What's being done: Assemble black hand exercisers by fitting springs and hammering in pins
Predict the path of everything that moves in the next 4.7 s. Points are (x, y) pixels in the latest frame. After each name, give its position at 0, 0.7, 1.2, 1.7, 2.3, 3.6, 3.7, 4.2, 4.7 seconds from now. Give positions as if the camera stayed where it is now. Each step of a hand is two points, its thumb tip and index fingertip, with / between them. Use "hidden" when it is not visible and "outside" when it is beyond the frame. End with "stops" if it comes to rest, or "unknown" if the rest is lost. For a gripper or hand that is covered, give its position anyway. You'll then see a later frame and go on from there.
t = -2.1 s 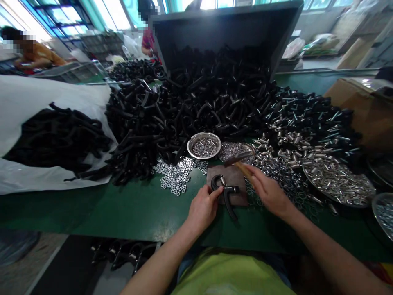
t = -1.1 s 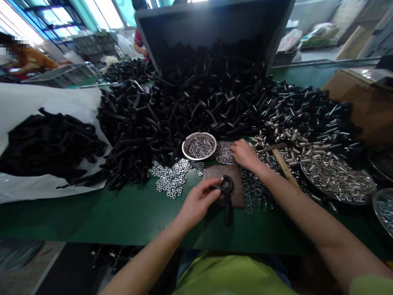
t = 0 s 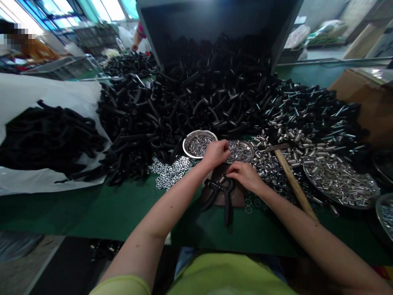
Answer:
wooden-handled hammer: (292, 178) (292, 178) (287, 174) (265, 171) (239, 187) (287, 164) (287, 164) (295, 183) (295, 183)
black hand exerciser: (220, 195) (224, 196) (223, 195) (224, 196) (222, 197) (132, 200) (132, 204) stops
black hand exerciser: hidden hidden hidden hidden hidden hidden hidden (243, 124) (178, 167)
left hand: (226, 151)/(227, 152) (224, 189)/(222, 188) (224, 188)/(221, 186) (224, 189)/(220, 186) (222, 195)/(214, 182) (138, 194)/(133, 193) (164, 175)/(161, 172) (241, 132)/(244, 130) (182, 162)/(183, 156)
right hand: (228, 174)/(228, 174) (225, 176)/(224, 173) (287, 174)/(290, 166) (270, 184)/(265, 162) (256, 195)/(245, 178) (290, 177)/(283, 158) (288, 174)/(282, 157) (257, 154)/(251, 155) (241, 143)/(237, 144)

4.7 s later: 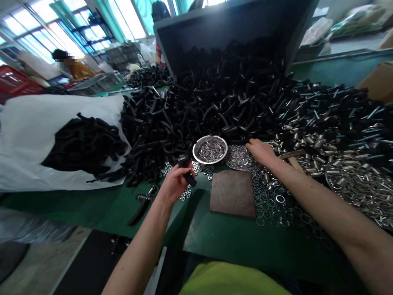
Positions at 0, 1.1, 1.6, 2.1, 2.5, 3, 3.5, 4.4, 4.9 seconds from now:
black hand exerciser: (187, 173) (209, 205) (222, 215) (231, 218) (230, 229) (233, 223) (234, 212) (222, 207) (230, 213)
silver metal spring: hidden (238, 204) (240, 198) (242, 200) (242, 209) (238, 198) (241, 199) (216, 185) (225, 185)
left hand: (191, 169)/(192, 162) (230, 206)/(225, 201) (236, 210)/(232, 210) (248, 218)/(242, 214) (247, 233)/(244, 231) (234, 197)/(245, 217) (246, 212)/(246, 221) (219, 188)/(222, 195) (226, 191)/(229, 196)
right hand: (252, 149)/(248, 150) (234, 207)/(235, 201) (237, 202)/(235, 196) (239, 206)/(236, 200) (258, 211)/(257, 214) (250, 210)/(247, 213) (245, 204)/(240, 208) (312, 133)/(311, 133) (239, 202)/(232, 200)

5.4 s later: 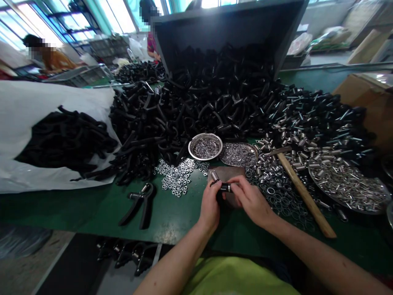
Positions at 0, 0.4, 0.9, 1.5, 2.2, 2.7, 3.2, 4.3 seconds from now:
black hand exerciser: (222, 195) (221, 188) (225, 190) (224, 190) (222, 193) (226, 190) (215, 187) (225, 195)
silver metal spring: (214, 175) (218, 171) (232, 180) (233, 184) (234, 184) (234, 183) (221, 170) hidden
left hand: (219, 182)/(221, 184) (222, 182)/(216, 179) (229, 201)/(222, 184) (230, 201)/(222, 184) (228, 198)/(221, 186) (231, 201)/(227, 181) (209, 174)/(216, 177) (231, 202)/(226, 183)
right hand: (233, 187)/(227, 186) (230, 180)/(228, 185) (215, 150)/(215, 152) (223, 166)/(219, 169) (224, 188)/(217, 184) (229, 151)/(229, 151) (231, 157)/(230, 157) (231, 187)/(228, 185)

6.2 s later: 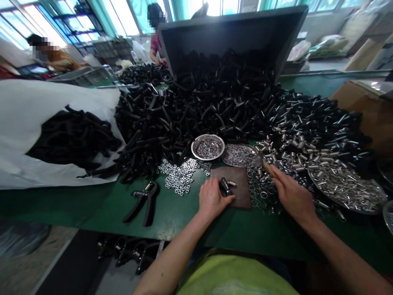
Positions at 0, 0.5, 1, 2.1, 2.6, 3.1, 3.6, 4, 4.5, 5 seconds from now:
wooden-handled hammer: (274, 175) (296, 181) stops
black hand exerciser: (225, 188) (234, 186) (246, 198) (229, 200) (226, 199) (222, 198) (225, 202) (223, 197) stops
silver metal spring: (232, 184) hidden hidden (234, 182) (227, 183) (229, 184) (230, 192) (227, 183) stops
black hooked handle: hidden hidden hidden (220, 189) (214, 190) (214, 192) (219, 197) (214, 197) stops
left hand: (232, 197)/(221, 183) (241, 192)/(231, 176) (184, 151)/(184, 147) (239, 199)/(228, 181) (232, 201)/(214, 174) (233, 205)/(217, 176) (235, 211)/(224, 182) (208, 157)/(208, 157) (206, 154)/(206, 152) (217, 175)/(217, 177)
right hand: (275, 182)/(272, 167) (244, 180)/(239, 171) (237, 184)/(237, 184) (240, 190)/(237, 191) (235, 187)/(231, 189) (224, 188)/(225, 194) (226, 192)/(228, 193) (221, 157)/(221, 159) (210, 150)/(210, 147) (228, 166)/(224, 167)

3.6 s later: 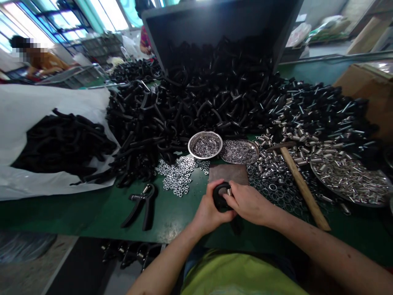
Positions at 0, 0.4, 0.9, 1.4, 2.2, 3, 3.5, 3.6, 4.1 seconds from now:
wooden-handled hammer: (301, 181) (301, 181) (301, 181) (301, 181) (301, 181) (295, 169) (242, 179) (238, 184) (256, 187)
silver metal spring: (229, 191) (226, 181) stops
black hooked handle: (218, 197) (214, 196) (214, 196) (214, 196) (218, 180) (217, 186) stops
left hand: (235, 212)/(223, 181) (205, 156)/(206, 155) (204, 152)/(203, 150) (215, 175)/(216, 176) (223, 190)/(223, 191) (215, 201)/(224, 186) (214, 202)/(223, 186) (214, 202)/(222, 187) (214, 201)/(217, 187)
right hand: (225, 192)/(227, 192) (219, 154)/(219, 157) (207, 148)/(207, 144) (227, 165)/(223, 165) (228, 174)/(222, 170) (285, 162)/(290, 155) (250, 178)/(241, 166) (245, 186)/(234, 173) (258, 193)/(247, 176)

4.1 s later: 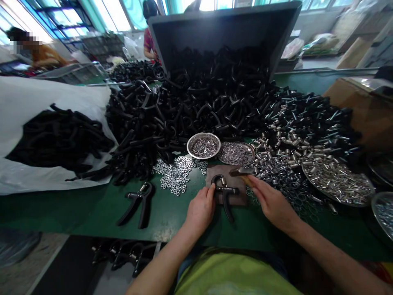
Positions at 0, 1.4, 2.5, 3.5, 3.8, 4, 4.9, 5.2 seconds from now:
wooden-handled hammer: (251, 183) (292, 174) (292, 174) (298, 180) (282, 163) (246, 183) (260, 185) (261, 192)
black hooked handle: (214, 185) (231, 198) stops
left hand: (211, 200)/(214, 186) (228, 154)/(228, 157) (215, 179)/(213, 182) (228, 187)/(224, 186) (228, 189)/(224, 186) (228, 188)/(224, 185) (229, 189)/(225, 187) (227, 191)/(222, 182)
right hand: (253, 191)/(243, 175) (233, 150)/(234, 151) (229, 174)/(228, 176) (293, 179)/(293, 168) (282, 186)/(279, 164) (260, 193)/(249, 177) (270, 199)/(262, 182) (275, 208)/(264, 189)

